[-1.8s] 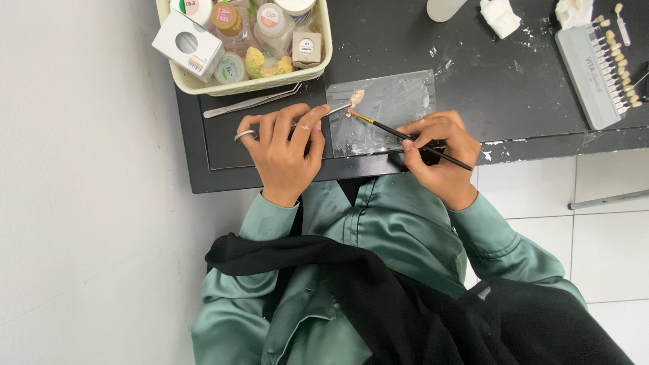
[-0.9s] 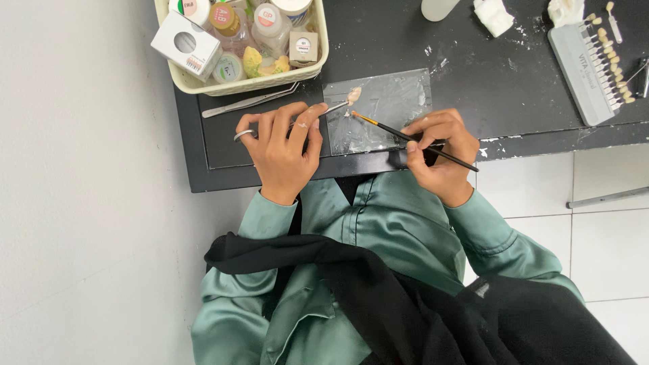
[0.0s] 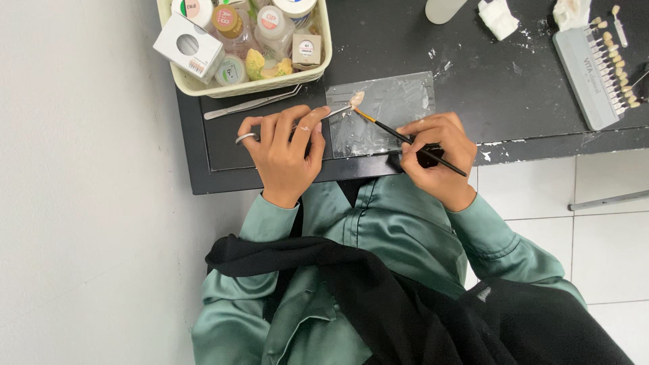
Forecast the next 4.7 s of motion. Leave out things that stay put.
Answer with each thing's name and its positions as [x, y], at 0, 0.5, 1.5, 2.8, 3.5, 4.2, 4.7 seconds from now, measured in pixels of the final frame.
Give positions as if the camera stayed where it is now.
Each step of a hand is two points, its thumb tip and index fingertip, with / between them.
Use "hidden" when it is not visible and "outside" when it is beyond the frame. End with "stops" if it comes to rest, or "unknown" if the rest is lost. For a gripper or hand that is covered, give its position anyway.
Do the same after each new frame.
thin black paintbrush with gold ferrule: [410, 142] [407, 142] [397, 144] [411, 141] [426, 141] [397, 141] [399, 126]
right hand: [406, 143]/[417, 147] [401, 142]/[413, 146] [400, 148]/[407, 151] [408, 143]/[419, 147] [421, 142]/[434, 142] [399, 146]/[405, 147] [401, 131]/[409, 129]

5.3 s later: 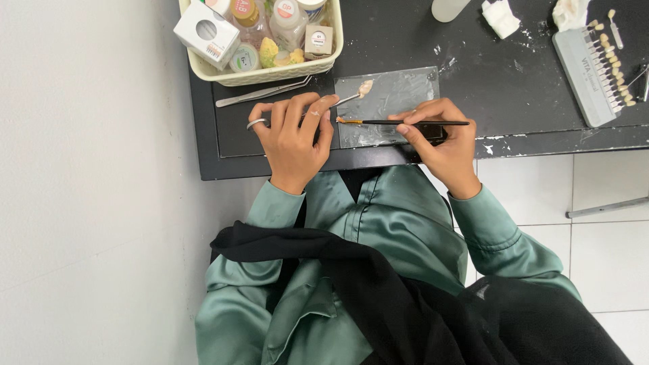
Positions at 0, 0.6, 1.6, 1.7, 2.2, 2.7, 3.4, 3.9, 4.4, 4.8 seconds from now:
thin black paintbrush with gold ferrule: [403, 122] [406, 127] [386, 181] [385, 182] [391, 175] [395, 174] [402, 164] stops
right hand: [401, 126]/[412, 121] [404, 129]/[419, 121] [375, 178]/[395, 184] [374, 177]/[393, 183] [381, 169]/[399, 176] [384, 166]/[404, 173] [392, 157]/[409, 162] stops

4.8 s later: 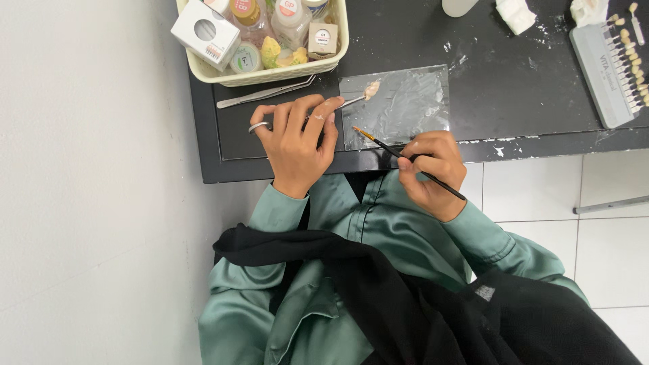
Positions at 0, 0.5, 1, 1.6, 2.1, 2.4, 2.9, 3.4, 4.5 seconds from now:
thin black paintbrush with gold ferrule: [409, 163] [410, 162] [408, 165] [418, 152] [416, 150] [420, 149] [429, 157] [428, 145] [442, 131]
right hand: [397, 156]/[414, 163] [398, 155]/[415, 162] [400, 156]/[415, 164] [407, 145]/[423, 149] [408, 145]/[423, 149] [413, 143]/[427, 149] [418, 147]/[432, 151] [421, 139]/[435, 145] [436, 123]/[457, 125]

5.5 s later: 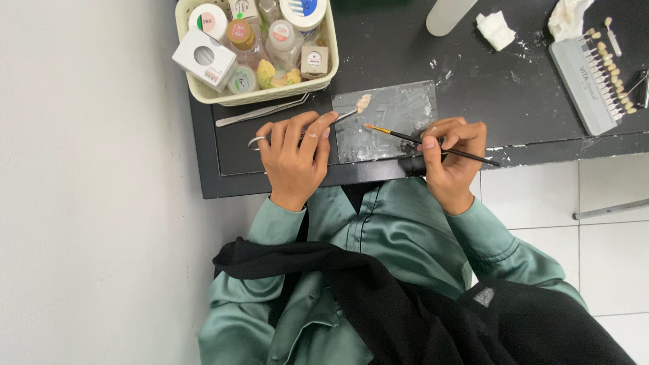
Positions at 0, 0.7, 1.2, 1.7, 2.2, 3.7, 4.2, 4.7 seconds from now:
thin black paintbrush with gold ferrule: [432, 145] [426, 148] [422, 147] [431, 143] [419, 146] [422, 145] [423, 135] [377, 150]
metal forceps clamping a ceramic dental crown: [310, 127] [311, 128] [310, 128] [306, 129] [296, 134] [296, 126] [295, 123] [350, 149]
left hand: [325, 129]/[331, 113] [327, 131]/[334, 115] [325, 130]/[332, 116] [327, 129]/[330, 118] [319, 137]/[322, 132] [320, 123]/[322, 116] [319, 120]/[321, 111] [358, 160]/[372, 136]
right hand: [424, 136]/[447, 139] [419, 140]/[438, 144] [416, 141]/[433, 144] [405, 139]/[408, 132] [394, 140]/[392, 135] [395, 141]/[405, 137] [411, 130]/[408, 126] [361, 159]/[359, 147]

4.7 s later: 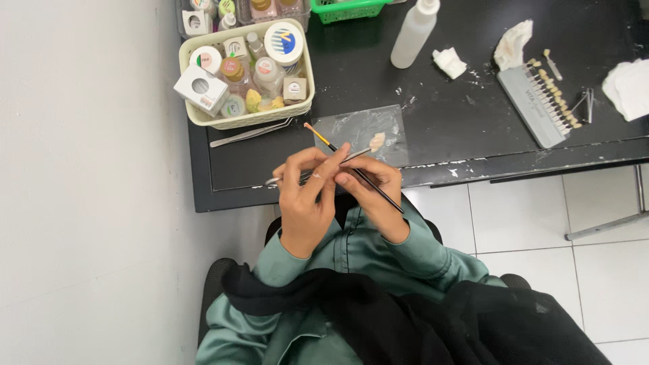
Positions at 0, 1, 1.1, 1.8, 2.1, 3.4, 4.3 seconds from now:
thin black paintbrush with gold ferrule: [354, 167] [433, 152] [433, 151] [427, 157] [426, 151] [400, 144] [392, 147]
metal forceps clamping a ceramic dental crown: [328, 165] [404, 151] [405, 151] [402, 155] [401, 150] [283, 153] [287, 151]
left hand: [334, 173]/[342, 150] [385, 332]/[384, 318] [369, 335]/[371, 315] [142, 330]/[154, 317] outside [290, 152]/[283, 148] [302, 153]/[285, 151]
right hand: [340, 176]/[338, 165] [408, 151]/[411, 148] [409, 151]/[412, 147] [402, 158]/[407, 155] [403, 153]/[407, 151] [374, 148]/[382, 141] [367, 151]/[378, 144]

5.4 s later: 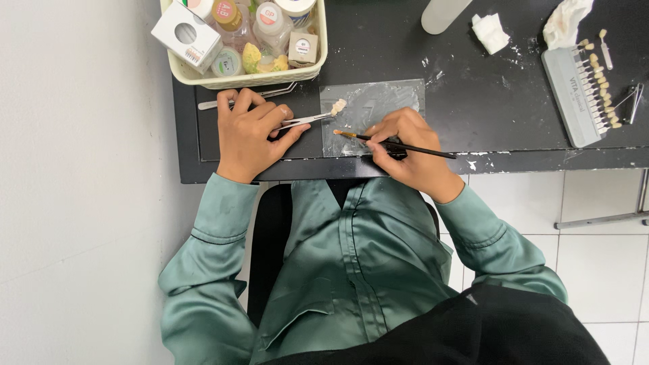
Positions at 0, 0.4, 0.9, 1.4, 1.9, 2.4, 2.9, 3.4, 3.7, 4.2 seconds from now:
thin black paintbrush with gold ferrule: [396, 144] [408, 136] [407, 138] [417, 136] [415, 130] [419, 131] [416, 127] [415, 132] [415, 132] [438, 113]
right hand: [372, 144]/[381, 139] [379, 132]/[392, 128] [379, 137]/[391, 131] [387, 132]/[398, 128] [390, 129]/[398, 125] [394, 128]/[403, 125] [382, 123]/[397, 122] [386, 128]/[391, 128] [386, 129]/[390, 128] [403, 108]/[420, 103]

